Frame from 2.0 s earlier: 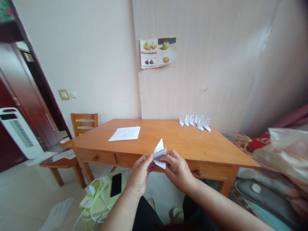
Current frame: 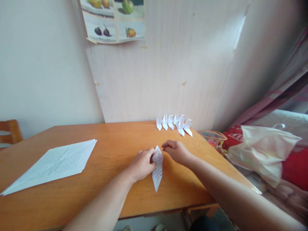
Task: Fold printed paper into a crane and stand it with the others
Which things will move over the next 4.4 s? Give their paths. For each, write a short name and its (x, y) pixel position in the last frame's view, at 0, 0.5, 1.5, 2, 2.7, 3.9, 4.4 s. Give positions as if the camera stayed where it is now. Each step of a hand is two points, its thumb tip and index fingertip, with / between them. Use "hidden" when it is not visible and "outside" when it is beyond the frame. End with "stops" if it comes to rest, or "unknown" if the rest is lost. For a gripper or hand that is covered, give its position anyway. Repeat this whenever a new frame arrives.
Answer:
left hand: (156, 165)/(157, 161) (155, 166)/(157, 159) (158, 158)/(158, 154) (160, 156)/(159, 153) (159, 153)/(158, 155) stops
right hand: (167, 149)/(162, 149) (166, 147)/(161, 144) (164, 146)/(161, 145) (164, 146)/(162, 146) (158, 153)/(160, 153) (162, 151)/(161, 150) (159, 151)/(160, 152)

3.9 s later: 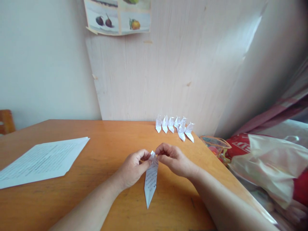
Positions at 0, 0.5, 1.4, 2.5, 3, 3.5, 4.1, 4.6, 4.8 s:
printed paper crane: (152, 175) (151, 175) (158, 165) (151, 166) (146, 168) (146, 170) (150, 173) stops
left hand: (155, 160)/(154, 162) (154, 160)/(153, 162) (157, 166)/(151, 165) (149, 160)/(150, 157) (149, 155)/(149, 156) (151, 156)/(150, 159) (155, 157)/(153, 160) stops
right hand: (158, 158)/(158, 157) (154, 159)/(156, 159) (165, 143)/(164, 147) (161, 166)/(156, 168) (156, 173)/(152, 173) (156, 154)/(156, 156) (155, 152)/(156, 154) (157, 154)/(156, 155) (158, 155)/(156, 155)

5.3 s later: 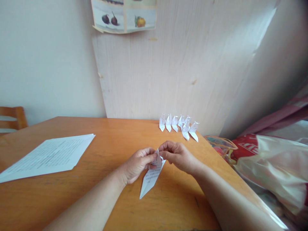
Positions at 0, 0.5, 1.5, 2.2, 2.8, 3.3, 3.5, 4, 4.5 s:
right hand: (161, 154)/(160, 153) (160, 154)/(160, 155) (163, 155)/(158, 152) (163, 154)/(161, 153) (163, 154)/(161, 154) (163, 154)/(162, 155) (163, 154)/(163, 155) (163, 154)/(163, 157) (163, 155)/(163, 159)

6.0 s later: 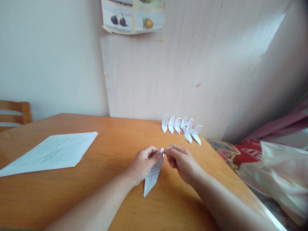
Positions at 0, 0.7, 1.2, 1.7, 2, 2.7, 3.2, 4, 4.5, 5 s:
printed paper crane: (154, 169) (155, 169) (152, 166) (159, 157) (159, 155) (158, 154) (158, 154) (159, 161) (160, 166) (160, 166)
left hand: (164, 154)/(160, 158) (161, 156)/(160, 157) (158, 155)/(159, 150) (156, 162)/(155, 160) (152, 159)/(154, 160) (151, 159)/(152, 159) (155, 160)/(153, 159) (153, 159)/(153, 160) (155, 162)/(155, 163) (156, 162)/(155, 163)
right hand: (166, 150)/(168, 156) (169, 148)/(168, 151) (164, 163)/(162, 164) (166, 161)/(170, 163) (165, 162)/(170, 165) (164, 160)/(165, 160) (163, 163)/(165, 165) (166, 158)/(166, 163) (167, 158)/(164, 159) (166, 161)/(167, 163)

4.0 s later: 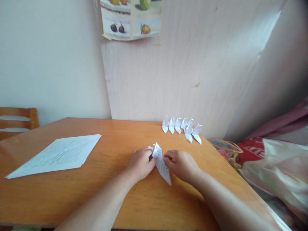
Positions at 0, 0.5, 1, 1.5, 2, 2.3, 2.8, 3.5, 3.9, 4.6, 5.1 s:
left hand: (154, 159)/(154, 160) (156, 162)/(156, 163) (157, 161)/(156, 163) (158, 161)/(157, 163) (159, 159)/(154, 166) stops

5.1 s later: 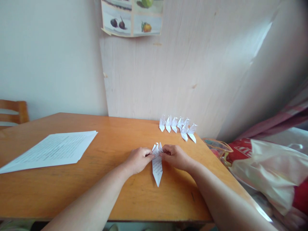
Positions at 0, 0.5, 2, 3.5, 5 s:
left hand: (156, 156)/(150, 162) (155, 156)/(151, 162) (161, 153)/(158, 156) (161, 152)/(160, 158) (161, 153)/(158, 158)
right hand: (161, 155)/(163, 157) (163, 147)/(160, 143) (159, 152)/(156, 154) (161, 150)/(158, 151) (162, 151)/(158, 145)

